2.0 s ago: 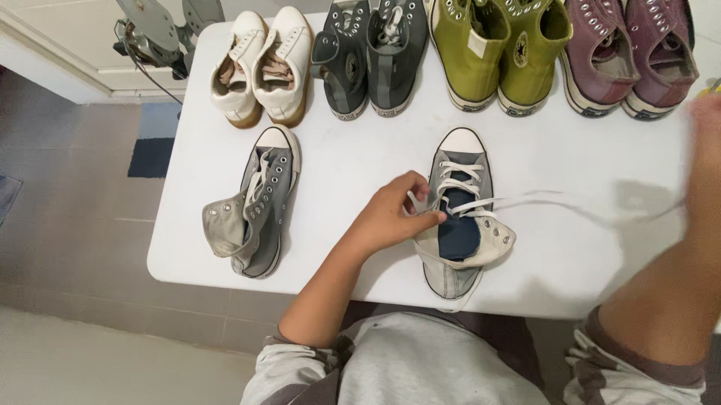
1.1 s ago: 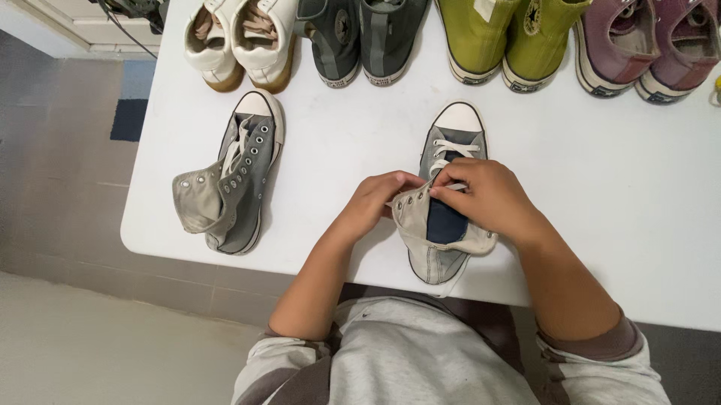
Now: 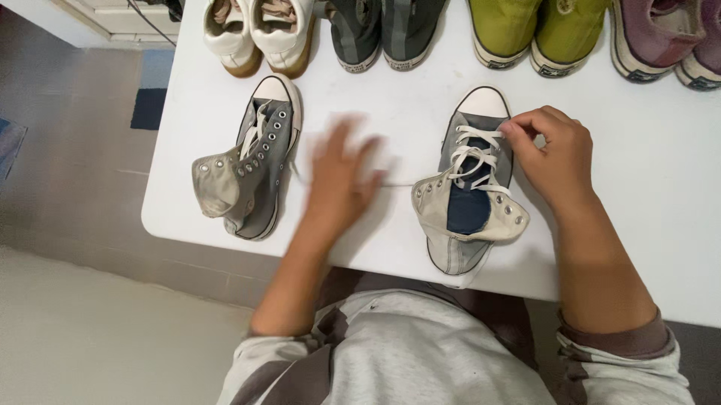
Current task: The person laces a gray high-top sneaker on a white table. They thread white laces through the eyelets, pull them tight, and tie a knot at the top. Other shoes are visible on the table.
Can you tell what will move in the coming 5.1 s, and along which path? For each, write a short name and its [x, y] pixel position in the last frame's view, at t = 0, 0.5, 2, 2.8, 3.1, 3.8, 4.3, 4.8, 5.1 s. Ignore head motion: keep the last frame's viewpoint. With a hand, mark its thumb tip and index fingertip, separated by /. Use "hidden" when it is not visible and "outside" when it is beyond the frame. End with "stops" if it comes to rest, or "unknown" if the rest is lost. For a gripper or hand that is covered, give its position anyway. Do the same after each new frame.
white shoelace: [473, 166] [473, 163] [464, 155] [475, 164] [481, 161] [531, 182] [564, 178] [596, 162] [563, 154]
left hand: [382, 173]/[377, 138] [361, 165]/[356, 163] [435, 174]/[438, 188] [404, 180]/[401, 195] [405, 182]/[400, 197] [518, 158]/[529, 152] [521, 176]/[538, 179] [555, 160]/[543, 168] [502, 152]/[495, 158]
right hand: [505, 127]/[509, 127] [500, 133]/[505, 133] [458, 176]/[459, 172] [506, 197]/[505, 195] [537, 189]/[537, 181] [595, 196]/[592, 196] [644, 175]/[651, 151] [676, 166]/[715, 167] outside

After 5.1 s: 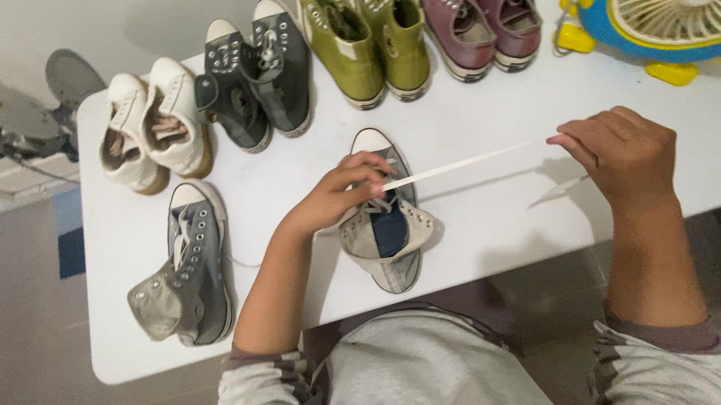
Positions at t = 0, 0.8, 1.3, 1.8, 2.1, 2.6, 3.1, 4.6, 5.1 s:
gray high-top sneaker with navy tongue lining: [384, 213] [384, 213] [384, 213] [376, 216] [377, 218] [375, 220] [373, 220] [362, 215] [368, 216]
white shoelace: [428, 175] [406, 183] [361, 199] [358, 207] [365, 203] [367, 203] [370, 203] [386, 195] [376, 196]
left hand: [381, 191]/[380, 196] [341, 186]/[340, 161] [358, 191]/[362, 192] [328, 219]/[328, 214] [360, 222]/[356, 221] [361, 225]/[358, 224] [367, 227]/[366, 223] [340, 227]/[346, 209] [348, 206]/[352, 215]
right hand: [548, 136]/[569, 135] [539, 126]/[529, 125] [366, 192]/[361, 194] [405, 199]/[413, 207] [408, 198]/[404, 214] [410, 205]/[404, 215] [408, 217]/[402, 221] [497, 208]/[499, 212] [407, 202]/[408, 207]

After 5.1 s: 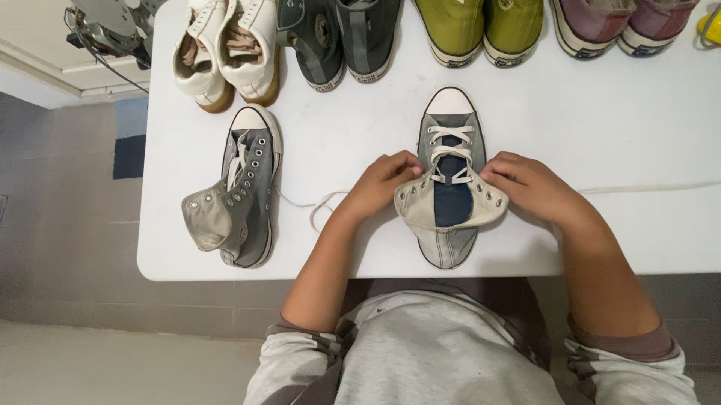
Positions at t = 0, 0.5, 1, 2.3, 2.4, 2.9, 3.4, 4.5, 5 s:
gray high-top sneaker with navy tongue lining: [451, 179] [457, 184] [457, 184] [457, 184] [457, 184] [457, 184] [462, 183] stops
white shoelace: [451, 161] [454, 160] [469, 162] [416, 157] [418, 158] [444, 167] [453, 163] [468, 151] [467, 149]
left hand: [419, 166]/[420, 177] [382, 166]/[379, 180] [475, 121]/[485, 124] [414, 148]/[424, 128] [419, 152]/[426, 149] [407, 179]/[411, 187] [425, 190]/[432, 194] [476, 202]/[474, 197] [484, 203]/[478, 201]
right hand: [485, 174]/[481, 180] [553, 145]/[541, 164] [493, 106]/[491, 130] [408, 159]/[413, 141] [409, 161]/[420, 143] [451, 185]/[455, 176] [449, 203]/[454, 193] [517, 194]/[515, 179] [519, 197]/[513, 180]

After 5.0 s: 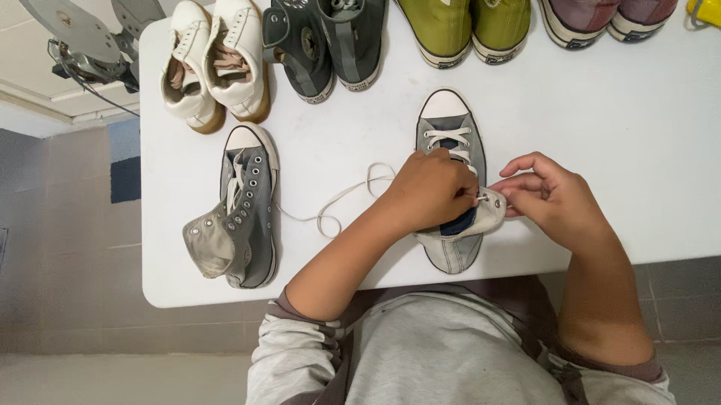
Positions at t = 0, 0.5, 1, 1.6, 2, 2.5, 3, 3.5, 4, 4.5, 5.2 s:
gray high-top sneaker with navy tongue lining: [452, 183] [450, 181] [449, 183] [445, 184] [441, 182] [443, 182] [441, 184] [439, 185] [438, 191] [439, 190] [445, 189]
white shoelace: [452, 151] [451, 146] [446, 173] [443, 172] [440, 171] [441, 169] [439, 171] [437, 172] [436, 179] [436, 181] [442, 180]
left hand: [474, 202]/[467, 200] [477, 196]/[470, 188] [408, 204]/[403, 181] [405, 201]/[403, 183] [402, 201]/[400, 184] [402, 201]/[400, 186] [399, 201]/[398, 187] [400, 203]/[397, 187] [399, 196]/[404, 190] [414, 189]/[419, 187] [415, 194]/[412, 177]
right hand: [508, 192]/[502, 176] [494, 195]/[495, 178] [575, 199]/[569, 190] [519, 192]/[514, 176] [490, 192]/[481, 203] [481, 180]/[492, 209] [494, 196]/[485, 193] [507, 198]/[510, 216] [532, 213]/[527, 226] [505, 207]/[507, 220] [506, 202]/[502, 214]

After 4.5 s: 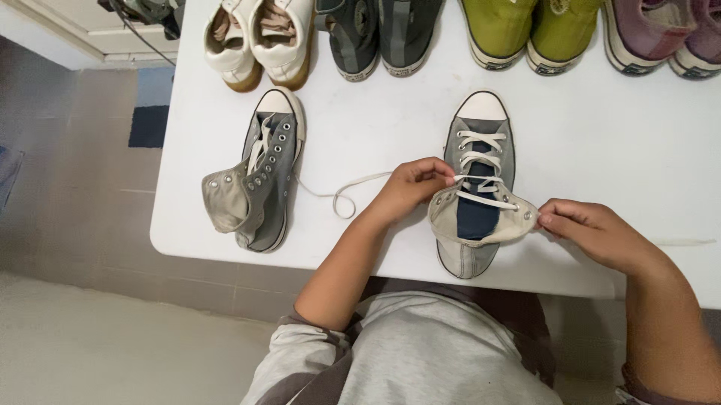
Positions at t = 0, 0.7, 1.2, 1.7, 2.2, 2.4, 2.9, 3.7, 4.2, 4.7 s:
white shoelace: [477, 175] [484, 176] [486, 174] [489, 173] [493, 167] [493, 168] [492, 169] [484, 174] [483, 175] [478, 179]
left hand: [450, 181]/[455, 180] [451, 186]/[451, 169] [454, 182]/[456, 175] [454, 180]/[456, 170] [478, 212]/[486, 205] [475, 213]/[494, 202] [473, 218]/[496, 210] [449, 209]/[459, 193] [444, 208]/[451, 194] [427, 197]/[430, 183]
right hand: [540, 215]/[538, 229] [543, 211]/[536, 222] [535, 216]/[530, 206] [544, 217]/[545, 209] [544, 208]/[541, 207] [537, 215]/[533, 202] [531, 210]/[526, 201] [571, 217]/[571, 242] [585, 235]/[592, 258] [588, 225]/[592, 209]

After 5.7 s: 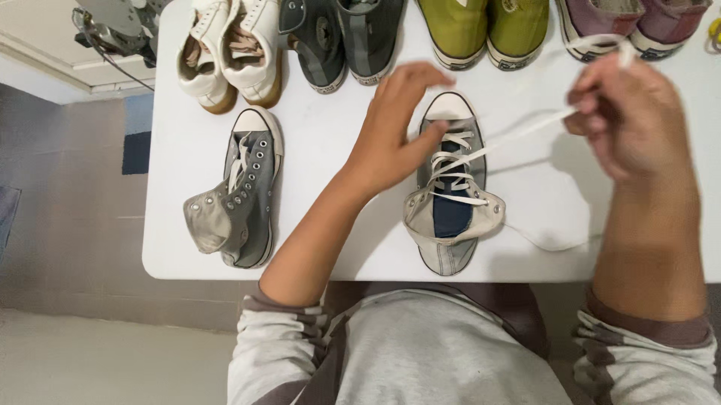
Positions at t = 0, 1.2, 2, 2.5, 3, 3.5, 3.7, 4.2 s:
white shoelace: [464, 161] [483, 177] [465, 171] [460, 163] [463, 169] [460, 170] [449, 169] [440, 171]
left hand: [441, 127]/[450, 82] [449, 186]/[462, 176] [453, 206]/[459, 200] [463, 195]/[456, 191] [464, 202]/[458, 196] [445, 184]/[444, 182] [429, 179]/[428, 173] [411, 192]/[417, 179]

